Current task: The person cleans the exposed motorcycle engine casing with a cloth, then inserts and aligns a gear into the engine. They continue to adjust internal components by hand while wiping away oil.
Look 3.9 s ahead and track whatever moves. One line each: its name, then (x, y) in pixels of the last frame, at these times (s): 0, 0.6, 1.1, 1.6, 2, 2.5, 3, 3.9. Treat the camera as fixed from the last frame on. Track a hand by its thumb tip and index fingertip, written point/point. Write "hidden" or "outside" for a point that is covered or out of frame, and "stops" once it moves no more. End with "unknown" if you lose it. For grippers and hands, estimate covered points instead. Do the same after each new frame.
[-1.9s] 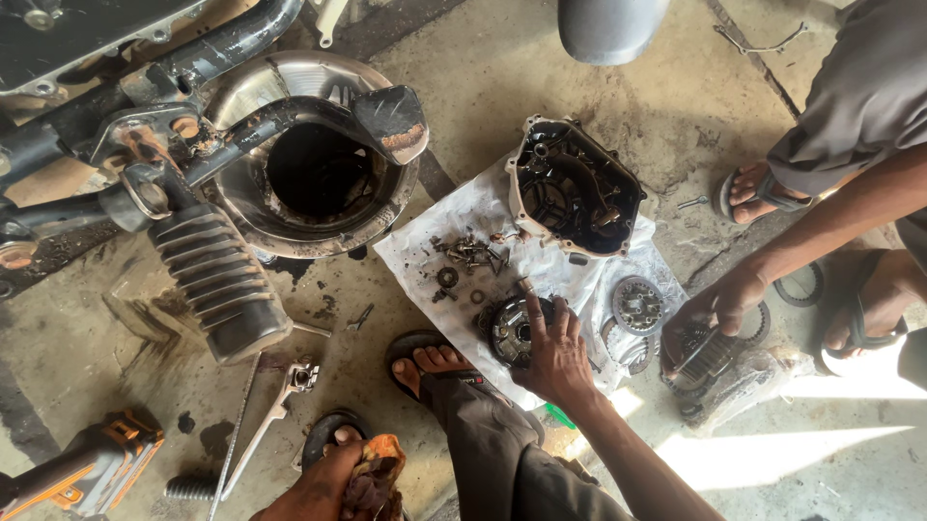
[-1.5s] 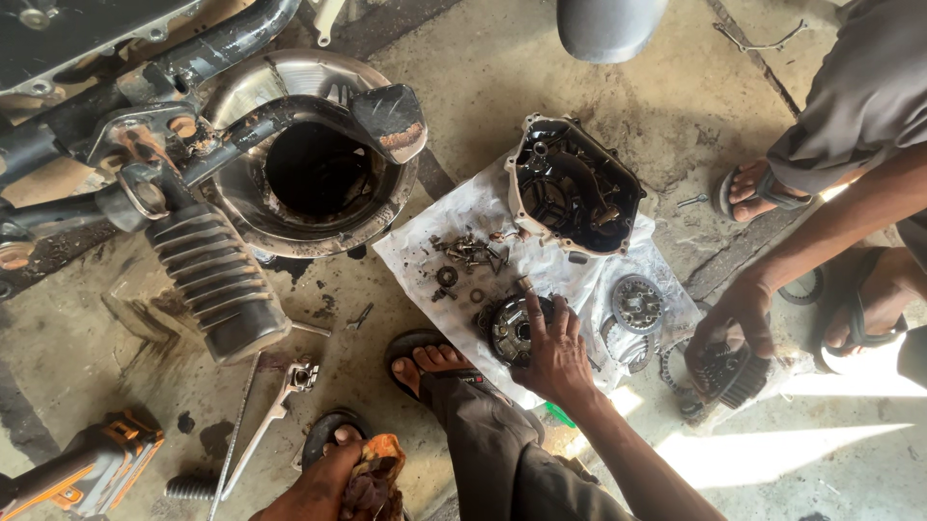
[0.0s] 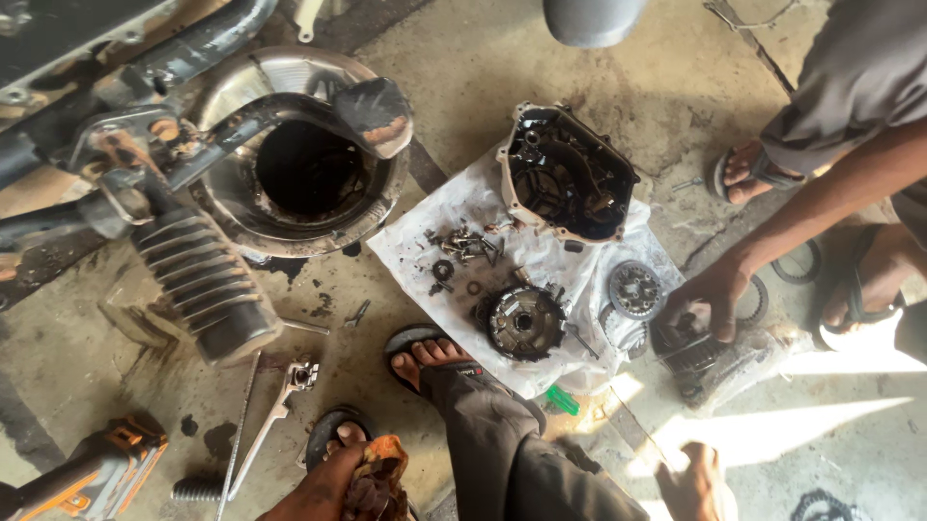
orange and purple cloth rag: (377, 479) (367, 495) (365, 490) (367, 488) (365, 489) (367, 485) (350, 440) (349, 472)
left hand: (347, 470)/(339, 435) (341, 481)/(335, 446) (346, 475)/(342, 443) (347, 474)/(343, 442) (348, 476)/(344, 445) (347, 474)/(346, 443) (335, 442)/(345, 413) (324, 448)/(347, 445)
right hand: (652, 458)/(680, 430) (639, 458)/(644, 440) (588, 396)/(590, 375) (605, 385)/(603, 377) (631, 383)/(648, 379) (567, 415)/(565, 408) (445, 459)/(418, 450) (391, 497)/(365, 497)

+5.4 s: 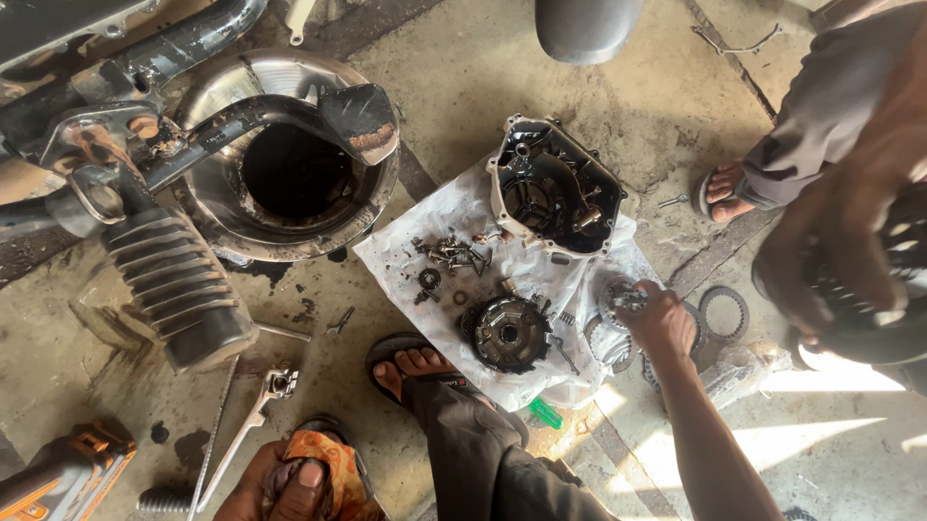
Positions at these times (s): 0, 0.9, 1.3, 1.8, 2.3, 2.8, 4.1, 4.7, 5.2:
orange and purple cloth rag: (327, 475) (331, 471) (329, 471) (332, 470) (332, 469) (330, 469) (226, 383) hidden hidden
round perforated metal clutch plate: (624, 300) (614, 340) (610, 354) (609, 358) (605, 353) (556, 328) hidden hidden hidden
left hand: (310, 454)/(312, 451) (314, 450)/(320, 440) (311, 448)/(321, 439) (309, 446)/(318, 439) (311, 444)/(322, 440) (313, 446)/(319, 442) (133, 468)/(193, 320) unknown
right hand: (621, 307)/(639, 284) (657, 322)/(630, 296) (644, 329)/(615, 303) (637, 334)/(607, 308) (633, 338)/(602, 311) (598, 340)/(557, 307) (481, 370)/(441, 264) unknown

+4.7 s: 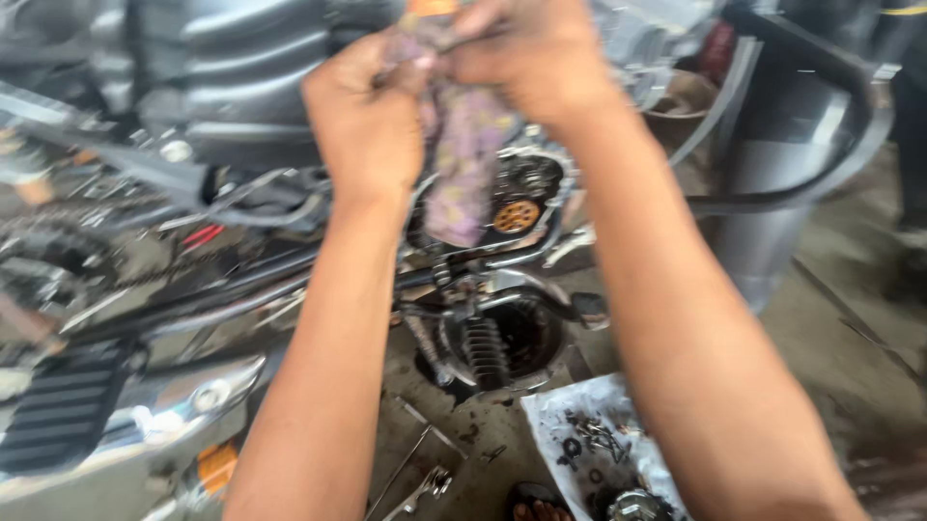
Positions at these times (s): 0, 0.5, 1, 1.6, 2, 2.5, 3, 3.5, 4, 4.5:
orange and purple cloth rag: (458, 130) (330, 98) (299, 66) (301, 92) (335, 79) (360, 83) (361, 90) (368, 90) (379, 93) (381, 93)
left hand: (424, 49)/(432, 32) outside (251, 61)/outside (251, 68)/(242, 9) (294, 78)/(300, 48) (334, 67)/(328, 55) (333, 68)/(327, 70) (335, 76)/(331, 72) (350, 91)/(352, 92) (348, 91)/(349, 94)
right hand: (449, 60)/(463, 43) (505, 157)/(507, 169) (498, 201)/(495, 220) (489, 207)/(479, 223) (483, 206)/(481, 221) (474, 209)/(483, 218) (474, 207)/(473, 228) (472, 211)/(480, 223) stops

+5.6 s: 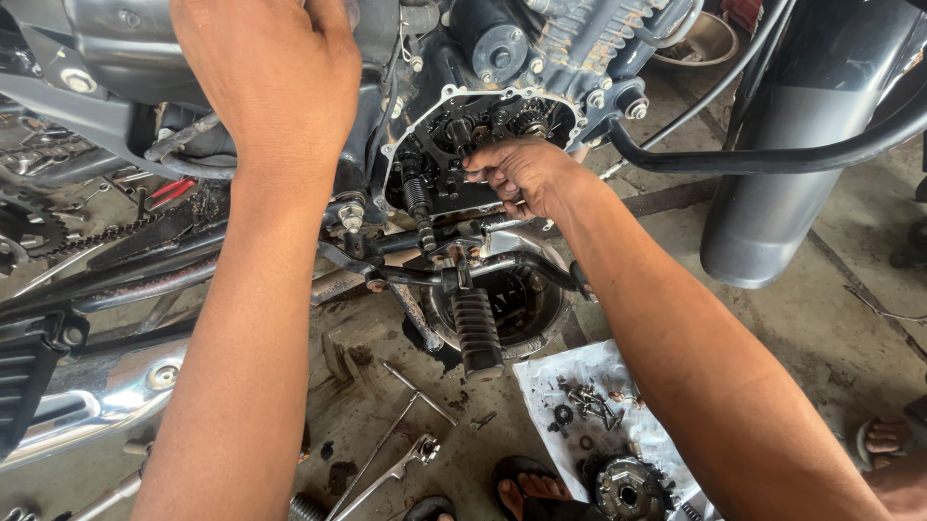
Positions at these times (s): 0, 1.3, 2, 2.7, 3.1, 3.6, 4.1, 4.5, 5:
orange and purple cloth rag: (352, 13) (360, 15) (359, 15) (358, 15) (358, 15) (357, 12) (359, 10) outside hidden
right hand: (466, 164)/(472, 177) (474, 151)/(470, 175) (474, 148)/(469, 170) (471, 149)/(470, 170) (475, 148)/(467, 171) (474, 150)/(475, 168) (474, 150)/(490, 166) (453, 30)/(460, 46) (378, 73)/outside

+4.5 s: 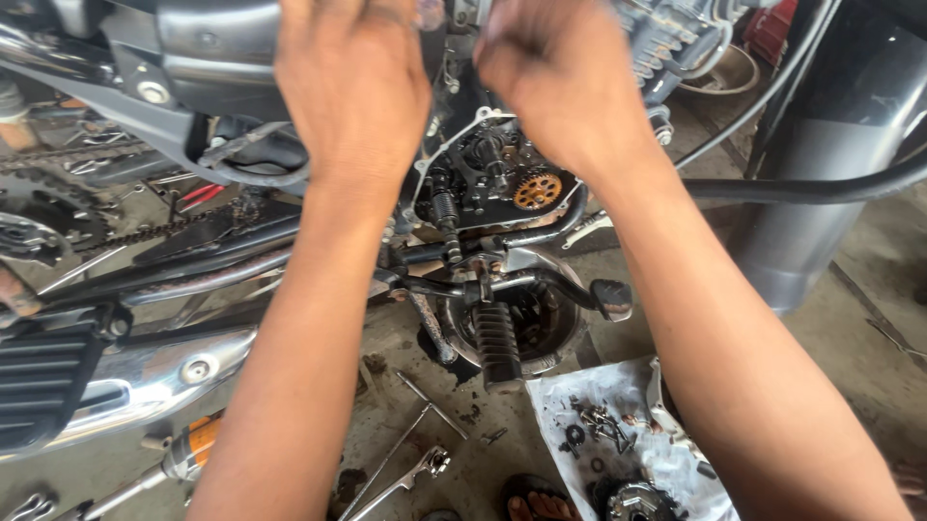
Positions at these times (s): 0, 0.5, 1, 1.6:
left hand: (388, 27)/(397, 9) (403, 44)/(402, 28) (415, 112)/(411, 106) (411, 145)/(409, 139)
right hand: (492, 61)/(498, 75) (426, 103)/(399, 20) (313, 148)/(295, 85) (325, 114)/(313, 41)

